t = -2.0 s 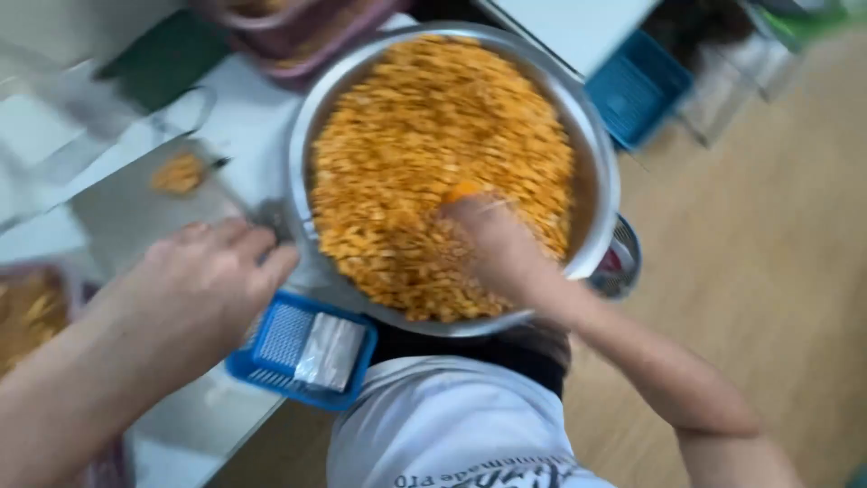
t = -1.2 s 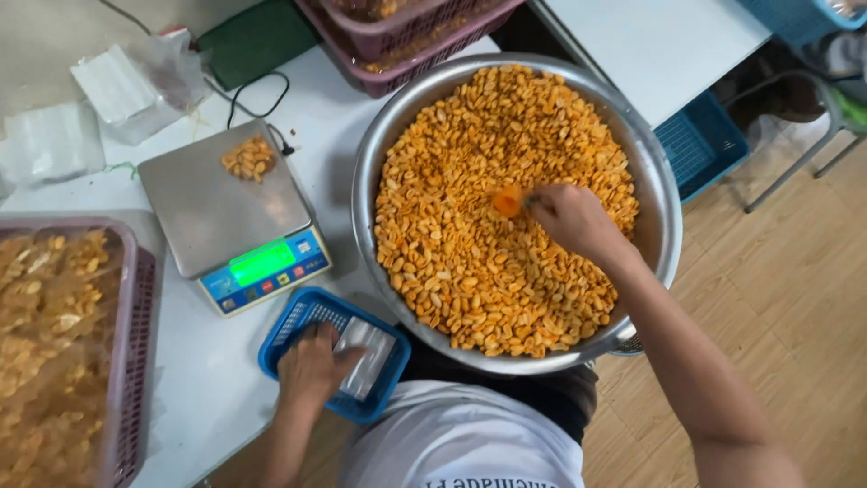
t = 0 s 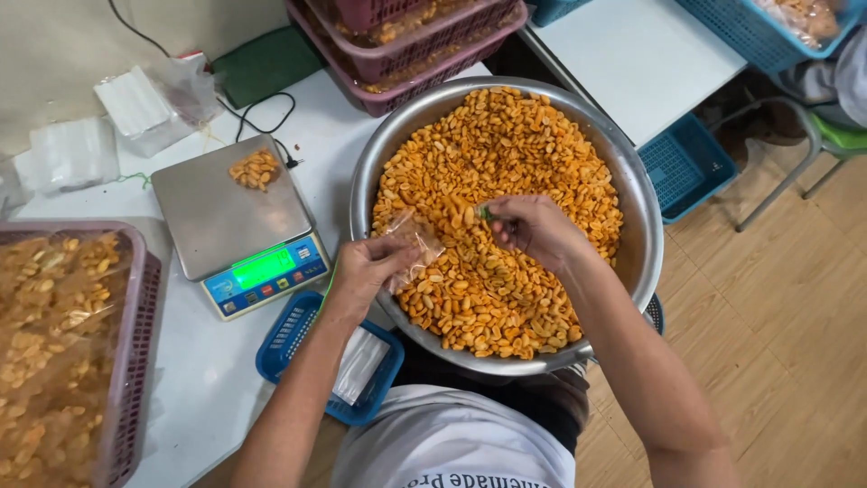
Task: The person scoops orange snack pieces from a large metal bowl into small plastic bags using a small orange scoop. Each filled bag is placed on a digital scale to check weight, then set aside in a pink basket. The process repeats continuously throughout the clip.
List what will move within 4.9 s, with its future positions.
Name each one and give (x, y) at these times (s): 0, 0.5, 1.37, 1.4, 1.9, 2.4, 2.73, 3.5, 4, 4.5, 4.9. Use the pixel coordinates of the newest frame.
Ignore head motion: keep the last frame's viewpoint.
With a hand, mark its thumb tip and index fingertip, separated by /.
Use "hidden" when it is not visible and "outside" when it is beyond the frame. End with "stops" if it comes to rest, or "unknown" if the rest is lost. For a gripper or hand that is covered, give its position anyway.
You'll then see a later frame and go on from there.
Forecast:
small orange scoop: (462, 216) (465, 201) (495, 214) (496, 216) (480, 231) (513, 226) (479, 163) (442, 235) (446, 212) (467, 203) (483, 191)
small clear snack bag: (412, 245) (450, 236) (416, 216) (390, 201) (184, 193) stops
small clear snack bag: hidden hidden hidden hidden hidden hidden hidden (326, 321) (419, 256) (451, 241) (442, 242)
left hand: (420, 253)/(414, 248) (459, 234)/(458, 226) (413, 210)/(413, 203) (392, 200)/(392, 194) (264, 189)/(261, 186) outside (317, 324)/(303, 313) (322, 321)/(333, 310) (429, 257)/(425, 246) (448, 258)/(456, 226) (437, 241)/(439, 237)
right hand: (494, 208)/(484, 207) (500, 215)/(487, 204) (519, 228)/(509, 220) (521, 229)/(509, 222) (503, 243)/(498, 234) (539, 242)/(537, 231) (491, 172)/(489, 172) (467, 234)/(455, 239) (483, 220)/(469, 215) (504, 219)/(490, 206) (527, 195)/(514, 186)

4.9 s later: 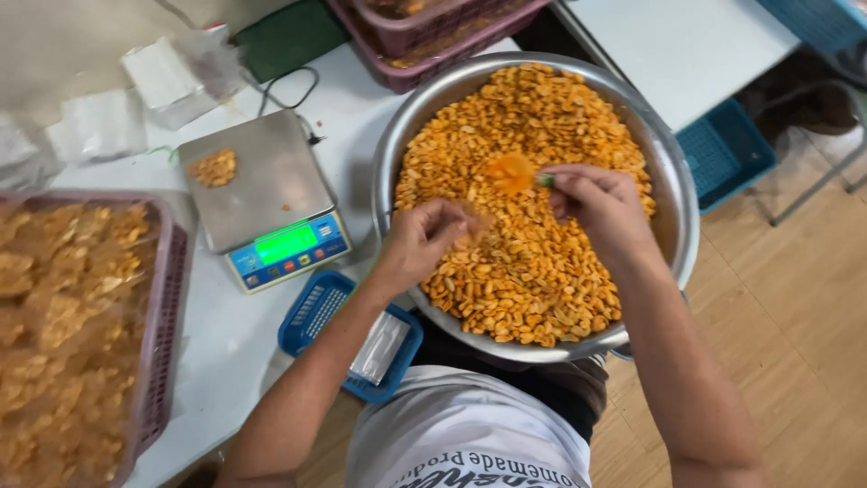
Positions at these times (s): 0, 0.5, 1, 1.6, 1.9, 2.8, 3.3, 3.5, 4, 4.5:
small orange scoop: (512, 174) (485, 195) (487, 214) (520, 182) (516, 184) (531, 209) (493, 197) (498, 115) (461, 212) (483, 199)
small clear snack bag: (213, 168) (213, 168) (247, 197) (478, 236) (488, 239) hidden hidden hidden hidden hidden
small clear snack bag: (469, 225) (280, 157) stops
small clear snack bag: hidden hidden hidden hidden hidden hidden hidden hidden (332, 292) (444, 238)
left hand: (462, 224)/(465, 220) (274, 193)/(261, 159) (201, 180)/(195, 178) (476, 266)/(481, 208) (489, 261)/(491, 201) (396, 380)/(398, 358) (368, 332)/(335, 335) (358, 327)/(349, 330) (345, 293)/(350, 279) (458, 241)/(448, 233)
right hand: (559, 179)/(545, 169) (507, 214)/(499, 204) (521, 219)/(507, 219) (564, 200)/(549, 189) (562, 202)/(548, 190) (552, 229)/(544, 215) (515, 210)/(508, 205) (507, 138)/(505, 147) (485, 216)/(470, 217) (520, 201)/(506, 197)

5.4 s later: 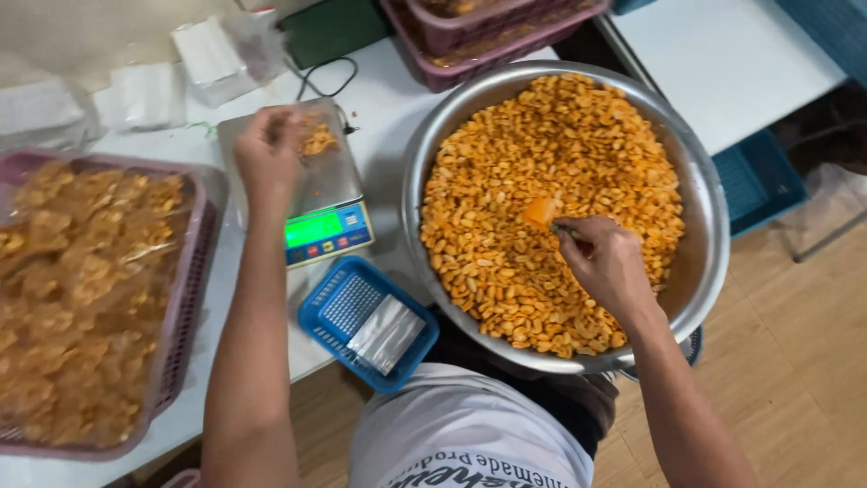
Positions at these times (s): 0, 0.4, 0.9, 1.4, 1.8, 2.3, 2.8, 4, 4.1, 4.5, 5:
small orange scoop: (540, 213) (523, 221) (541, 232) (540, 235) (546, 228) (532, 132) (486, 228) (527, 203) (512, 208) (484, 206) (489, 225)
small clear snack bag: (317, 140) (320, 148) (493, 258) (520, 318) (40, 202) hidden hidden hidden hidden hidden hidden
small clear snack bag: (287, 131) (254, 152) (254, 152) (254, 152) (254, 152) (254, 152) (254, 152) (254, 152) (254, 152) (256, 152) (411, 231)
small clear snack bag: hidden hidden hidden hidden hidden hidden (394, 288) (379, 141) (340, 135) (318, 145) (318, 145)
left hand: (300, 121)/(300, 118) (309, 144)/(310, 143) (488, 241)/(501, 220) (505, 273)/(522, 283) (101, 245)/(83, 222) (386, 315)/(363, 313) (392, 276)/(396, 272) (382, 140)/(387, 137) (348, 140)/(348, 139) (253, 157)/(249, 159) (424, 253)/(410, 214)
right hand: (563, 234)/(555, 223) (542, 243)/(538, 229) (561, 249)/(556, 236) (561, 256)/(556, 240) (570, 246)/(566, 233) (533, 157)/(536, 160) (515, 225)/(507, 225) (550, 221)/(541, 212) (538, 223)/(527, 215) (508, 227)/(498, 218) (526, 229)/(517, 223)

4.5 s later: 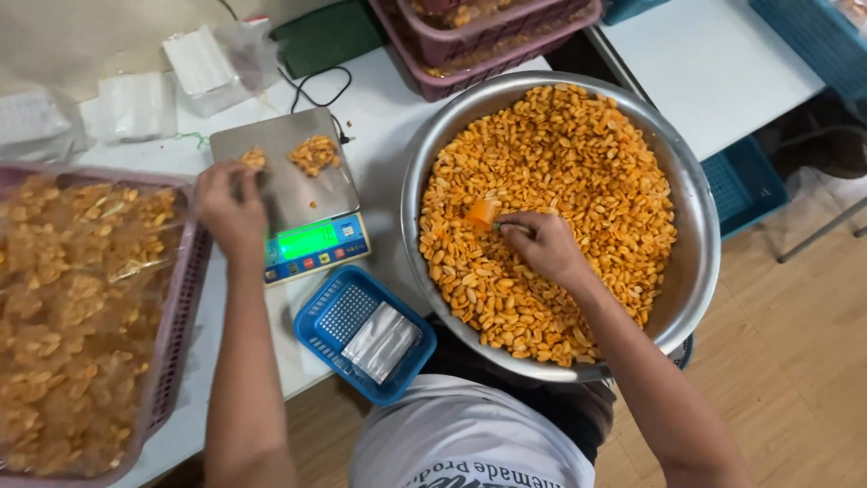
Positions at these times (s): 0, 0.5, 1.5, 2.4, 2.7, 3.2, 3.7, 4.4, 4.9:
small orange scoop: (482, 214) (488, 233) (472, 234) (469, 235) (470, 235) (472, 213) (535, 232) (479, 171) (473, 238)
small clear snack bag: (251, 161) (412, 242) (442, 266) (437, 273) (437, 276) (448, 269) outside hidden hidden
left hand: (247, 166)/(243, 168) (426, 263)/(410, 224) (444, 294)/(440, 244) (441, 295)/(435, 244) (442, 298)/(436, 248) (443, 273)/(444, 249) (33, 276)/(10, 287) (361, 319)/(361, 333) (426, 255)/(425, 254)
right hand: (507, 234)/(496, 225) (525, 237)/(515, 231) (504, 239)/(495, 235) (496, 250)/(487, 241) (509, 238)/(498, 233) (505, 243)/(495, 226) (561, 253)/(556, 237) (498, 184)/(485, 184) (509, 229)/(496, 234)

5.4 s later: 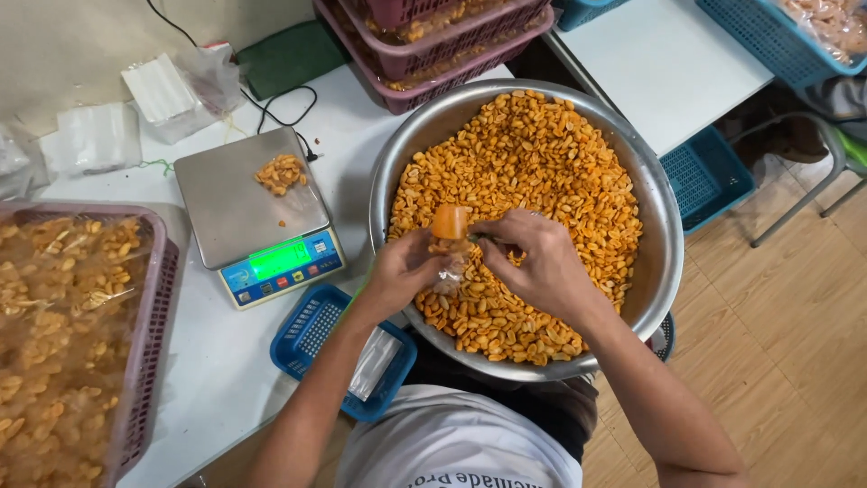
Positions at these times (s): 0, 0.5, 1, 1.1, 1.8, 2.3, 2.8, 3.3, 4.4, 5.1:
small orange scoop: (450, 224) (521, 194) (482, 223) (477, 229) (473, 172) (446, 215) (443, 224) (464, 201) (458, 241) (502, 196)
small clear snack bag: (447, 263) (408, 194) (213, 180) (214, 180) (218, 186) (218, 186) (218, 186) (218, 186) (220, 197) (472, 237)
small clear snack bag: hidden hidden hidden hidden hidden (334, 324) (399, 251) (452, 234) (285, 184) (285, 184)
left hand: (455, 260)/(451, 242) (409, 190)/(409, 188) (283, 190)/(279, 181) (250, 180)/(246, 175) (213, 295)/(217, 290) (326, 325)/(340, 324) (406, 252)/(401, 252) (457, 249)/(453, 215) (205, 189)/(205, 189) (461, 272)/(463, 209)
right hand: (482, 243)/(472, 231) (543, 223)/(539, 213) (502, 246)/(500, 236) (501, 245)/(497, 234) (495, 177)/(506, 197) (468, 230)/(456, 234) (481, 218)/(469, 220) (492, 228)/(483, 214) (491, 243)/(482, 241) (538, 220)/(526, 208)

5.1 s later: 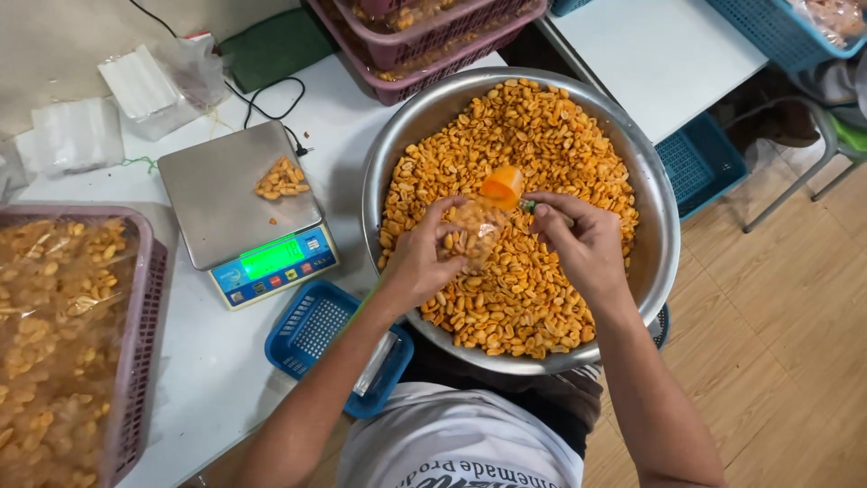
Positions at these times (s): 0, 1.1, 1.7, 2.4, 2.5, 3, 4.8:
small orange scoop: (503, 188) (450, 236) (436, 240) (489, 176) (499, 174) (470, 211) (489, 205)
small clear snack bag: (473, 230) (415, 213) (403, 223) (449, 232) (429, 221) (204, 176) (204, 176)
small clear snack bag: (282, 180) (282, 180) (282, 180) (282, 180) (282, 180) (282, 180) outside
left hand: (462, 266)/(463, 202) (421, 234)/(404, 181) (407, 247)/(390, 195) (448, 232)/(451, 218) (417, 220)/(423, 221) (279, 194)/(274, 180) outside
right hand: (539, 212)/(527, 200) (486, 241)/(475, 238) (469, 250)/(459, 246) (519, 213)/(512, 199) (522, 211)/(515, 196) (492, 225)/(485, 216) (517, 225)/(511, 209)

